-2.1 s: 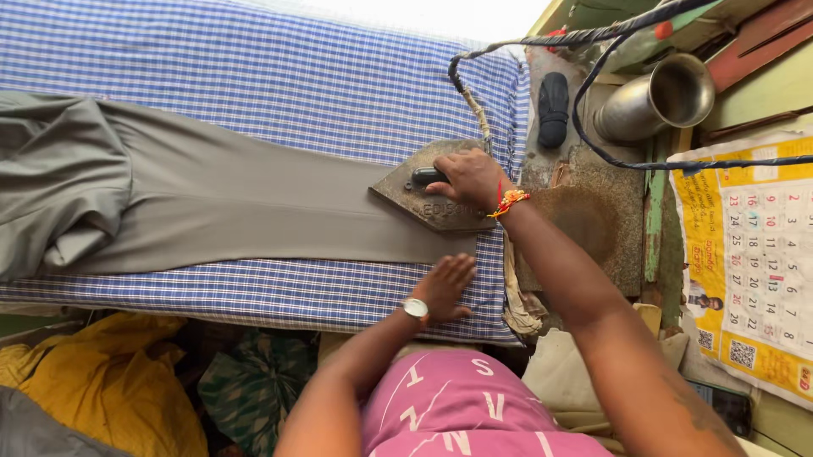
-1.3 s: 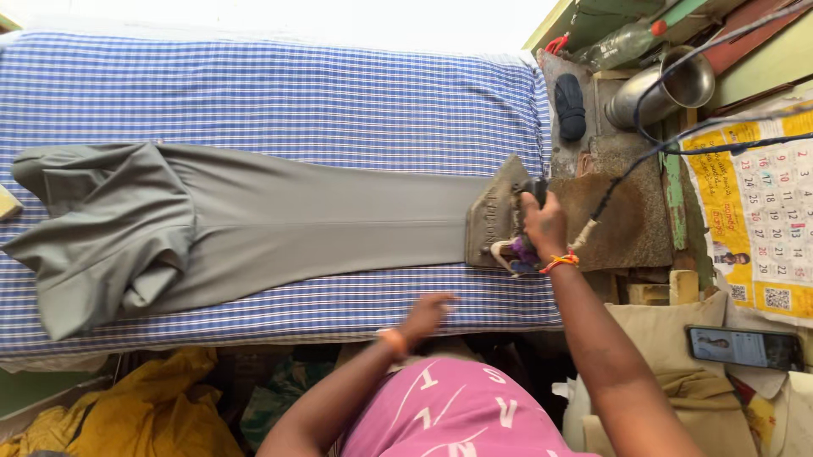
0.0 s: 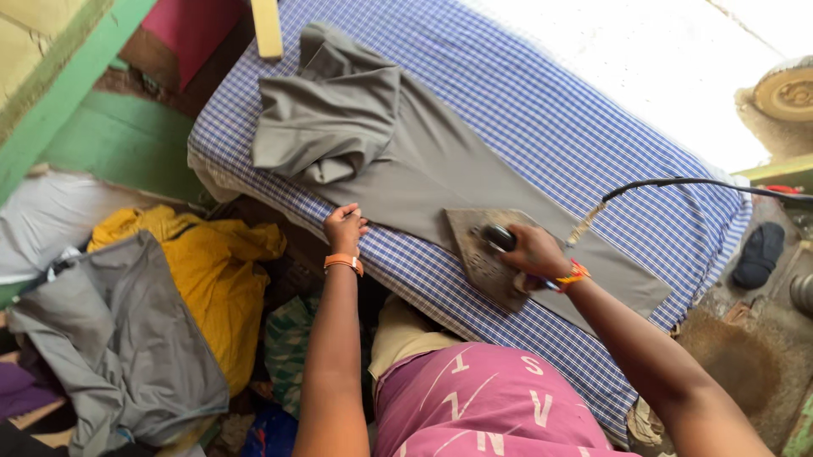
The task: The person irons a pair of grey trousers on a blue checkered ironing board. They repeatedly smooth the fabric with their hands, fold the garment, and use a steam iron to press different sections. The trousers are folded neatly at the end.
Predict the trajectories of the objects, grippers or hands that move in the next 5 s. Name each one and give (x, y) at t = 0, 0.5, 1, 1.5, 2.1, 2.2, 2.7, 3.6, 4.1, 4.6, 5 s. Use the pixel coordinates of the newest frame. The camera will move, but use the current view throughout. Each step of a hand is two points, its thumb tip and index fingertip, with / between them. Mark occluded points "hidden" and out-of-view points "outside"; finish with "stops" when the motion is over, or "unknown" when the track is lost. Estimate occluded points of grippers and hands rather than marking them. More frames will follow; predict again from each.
heavy metal electric iron: (495, 254) (415, 239) (454, 259) (618, 338) (642, 348) (642, 346) (681, 380) (714, 412) (717, 414) (710, 417) (700, 402)
grey trousers: (413, 159) (398, 193) (398, 193) (398, 193) (398, 193) (398, 193) (398, 193) (404, 189) (396, 187) stops
left hand: (360, 200)/(358, 194) (312, 245)/(312, 235) (307, 271)/(304, 265) (477, 245)/(482, 211) (313, 290)/(288, 288) (320, 302)/(298, 299) (517, 344)/(525, 328) (462, 252)/(453, 250) (441, 247)/(422, 225) (589, 280)/(587, 241) (462, 182)/(452, 147)
right hand: (497, 258)/(502, 242) (401, 251)/(415, 240) (428, 259)/(427, 224) (647, 314)/(658, 308) (677, 339)/(689, 321) (675, 339)/(688, 321) (708, 370)/(717, 343) (739, 389)/(766, 389) (736, 387)/(761, 401) (717, 401)/(727, 415) (694, 402)/(707, 393)

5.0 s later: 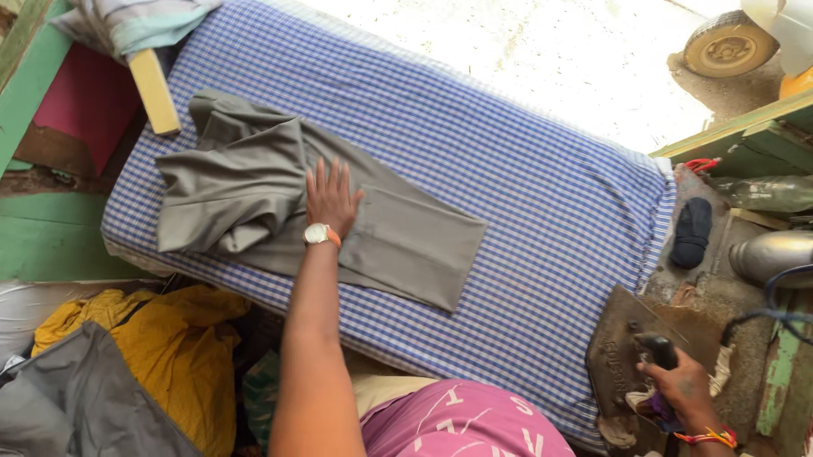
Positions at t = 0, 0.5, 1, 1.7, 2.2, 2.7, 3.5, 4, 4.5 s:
heavy metal electric iron: (644, 358) (451, 271) (414, 225) (411, 219) (389, 235) (362, 237) (462, 270) (625, 341) (687, 347)
grey trousers: (318, 209) (318, 209) (318, 209) (318, 209) (318, 209) (318, 209) (318, 209) (312, 201) (348, 223)
left hand: (368, 189)/(351, 157) (296, 231)/(297, 211) (311, 286)/(318, 273) (353, 311)/(359, 270) (321, 295)/(326, 278) (315, 297)/(321, 290) (357, 301)/(362, 307) (347, 248)/(339, 249) (519, 337)/(525, 310)
right hand: (637, 360)/(651, 347) (444, 251)/(452, 228) (388, 210)/(405, 190) (389, 215)/(397, 183) (370, 223)/(395, 190) (350, 218)/(385, 190) (466, 245)/(460, 220) (653, 325)/(659, 301) (589, 296)/(575, 301)

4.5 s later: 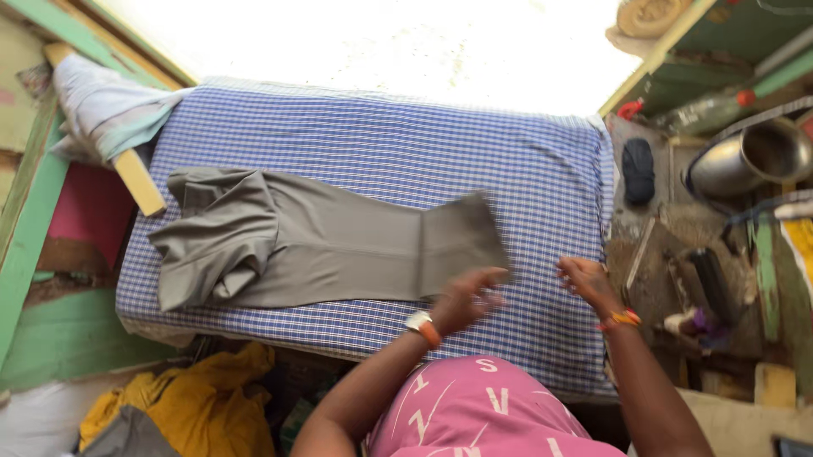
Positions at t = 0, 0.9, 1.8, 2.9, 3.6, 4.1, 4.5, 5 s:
grey trousers: (318, 241) (347, 244) (345, 245) (328, 244) (325, 253) (329, 249) (345, 248) (343, 257)
left hand: (497, 302)/(498, 276) (256, 300)/(256, 300) (325, 243)/(323, 222) (323, 254)/(326, 244) (323, 274)/(323, 265) (333, 267)/(343, 255) (268, 282)/(272, 271) (186, 289)/(169, 288)
right hand: (559, 251)/(552, 260) (546, 255)/(553, 246) (380, 222)/(367, 232) (320, 249)/(328, 225) (348, 271)/(340, 259) (350, 278)/(353, 263) (593, 245)/(596, 255) (570, 262)/(580, 272)

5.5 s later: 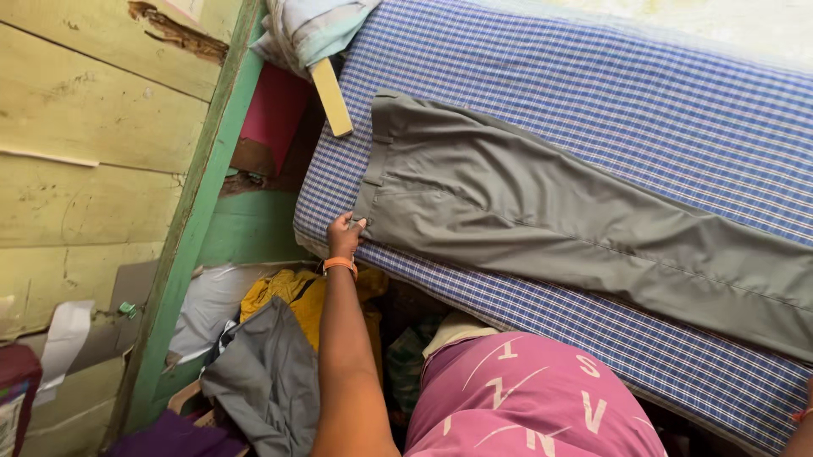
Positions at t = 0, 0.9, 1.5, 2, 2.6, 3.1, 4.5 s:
grey trousers: (559, 228) (535, 231) (546, 260) (532, 235) (542, 244) (505, 222) (493, 216)
left hand: (368, 214)/(357, 203) (353, 211)/(354, 210) (346, 143)/(345, 134) (389, 121)/(393, 108) (385, 111)/(384, 89) (342, 239)/(341, 217) (327, 199)/(337, 192)
right hand: (795, 339)/(809, 350) (782, 318)/(788, 327) outside outside (785, 378)/(812, 387) (585, 242)/(602, 232) (454, 186)/(462, 185)

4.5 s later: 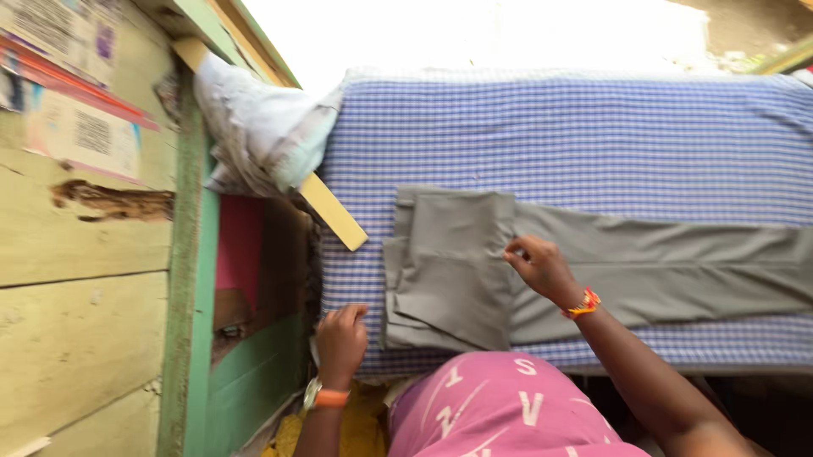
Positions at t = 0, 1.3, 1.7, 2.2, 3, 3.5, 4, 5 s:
grey trousers: (559, 269) (581, 251) (587, 247) (559, 260) (552, 258) (567, 259) (570, 251) (544, 255)
left hand: (357, 321)/(364, 308) (524, 247)/(542, 241) (518, 241)/(534, 231) (429, 272)/(437, 254) (352, 348)/(356, 326) (528, 338)/(533, 294) (532, 341)/(539, 297) (465, 249)/(465, 238)
right hand: (503, 254)/(507, 250) (473, 276)/(462, 269) (463, 266)/(456, 262) (460, 237)/(440, 210) (458, 160)/(444, 147) (484, 192)/(484, 190) (489, 179)/(484, 175) (778, 272)/(805, 266)

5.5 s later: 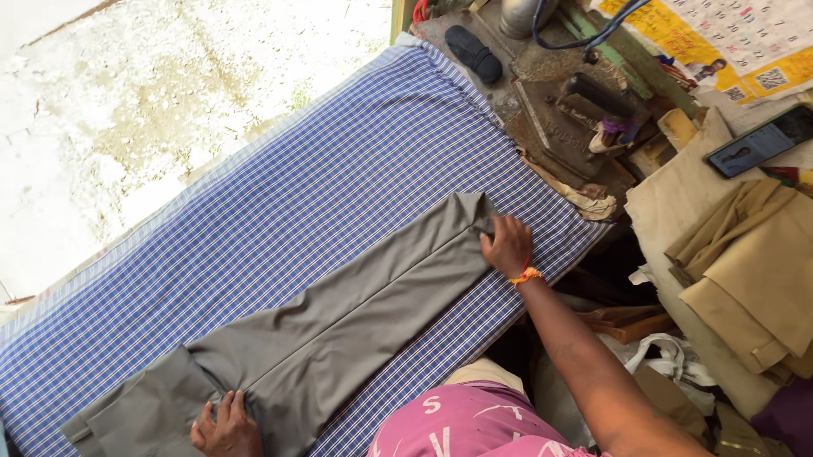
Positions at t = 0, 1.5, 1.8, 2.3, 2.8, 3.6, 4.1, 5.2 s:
grey trousers: (292, 349) (329, 332) (323, 335) (321, 339) (316, 344) (333, 336) (328, 341) (344, 330)
left hand: (236, 396)/(235, 386) (341, 434)/(330, 427) outside outside outside outside (349, 401)/(318, 369) (287, 372)/(280, 352)
right hand: (480, 230)/(489, 220) (333, 368)/(311, 353) (342, 416)/(307, 377) (369, 443)/(325, 424) (360, 439)/(336, 427) (395, 372)/(378, 367) (221, 318)/(237, 314) (492, 198)/(509, 184)

